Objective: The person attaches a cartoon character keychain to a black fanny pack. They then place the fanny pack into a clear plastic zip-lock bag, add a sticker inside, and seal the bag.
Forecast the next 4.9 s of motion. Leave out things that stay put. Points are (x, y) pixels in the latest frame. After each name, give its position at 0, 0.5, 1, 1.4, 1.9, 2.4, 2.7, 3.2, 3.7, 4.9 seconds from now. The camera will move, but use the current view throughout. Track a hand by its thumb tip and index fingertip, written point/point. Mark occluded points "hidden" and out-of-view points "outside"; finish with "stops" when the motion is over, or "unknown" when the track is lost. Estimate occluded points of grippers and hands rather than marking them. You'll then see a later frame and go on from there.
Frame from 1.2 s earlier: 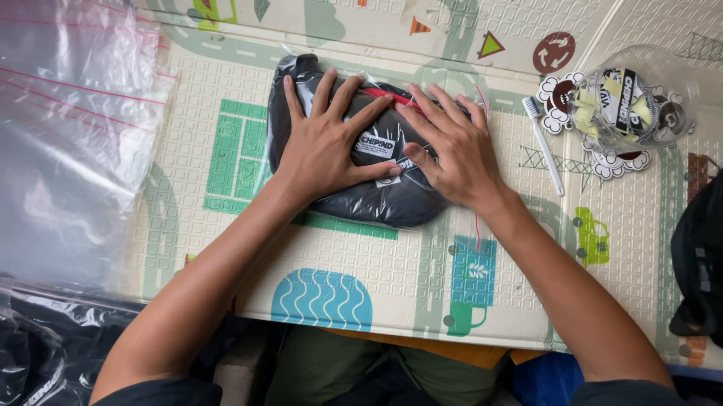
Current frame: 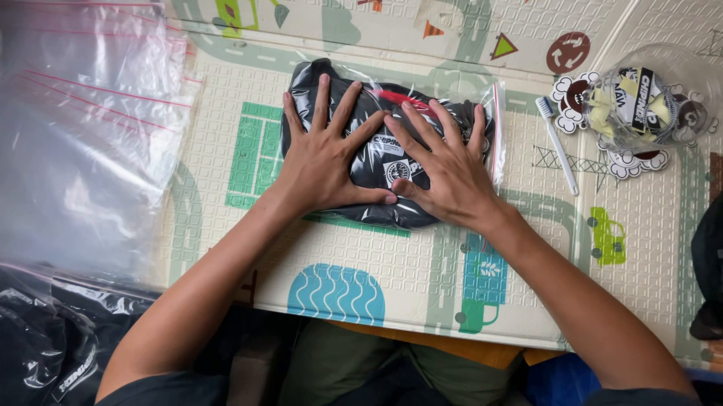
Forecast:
left hand: (395, 203)/(388, 109) (397, 196)/(389, 106) (472, 281)/(493, 217) (491, 200)/(478, 205) (477, 164)/(472, 159) (465, 156)/(461, 159) (469, 152)/(466, 157) (476, 155)/(468, 154) (470, 152)/(466, 152) (472, 153)/(469, 159)
right hand: (391, 189)/(386, 118) (390, 176)/(388, 122) (531, 109)/(539, 86) (526, 111)/(530, 87) (488, 162)/(482, 156) (470, 160)/(471, 160) (471, 152)/(475, 152) (479, 147)/(483, 147) (474, 146)/(477, 150) (482, 151)/(486, 150)

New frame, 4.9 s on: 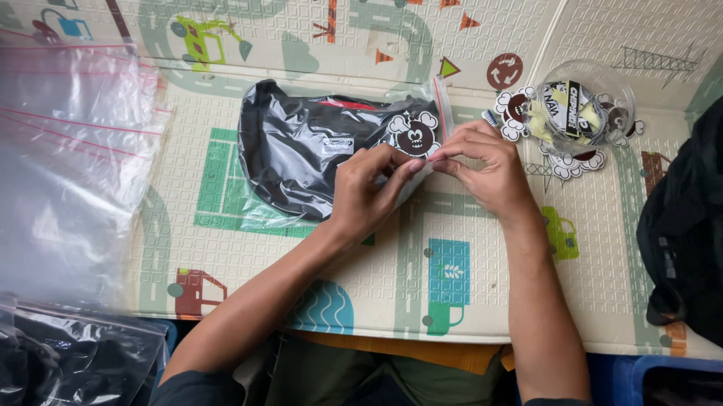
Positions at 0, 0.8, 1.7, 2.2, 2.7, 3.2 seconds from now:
black fanny pack in clear zip-lock bag: (339, 149) (344, 157) (342, 158) (339, 160) (338, 165) (340, 159)
left hand: (416, 163)/(415, 168) (343, 182)/(326, 127) (346, 151)/(343, 110) (305, 220)/(286, 149) (331, 211)/(301, 146) (323, 143)/(297, 94)
right hand: (429, 162)/(433, 161) (429, 137)/(422, 129) (318, 140)/(328, 100) (368, 140)/(389, 107) (380, 180)/(375, 136) (343, 147)/(350, 110)

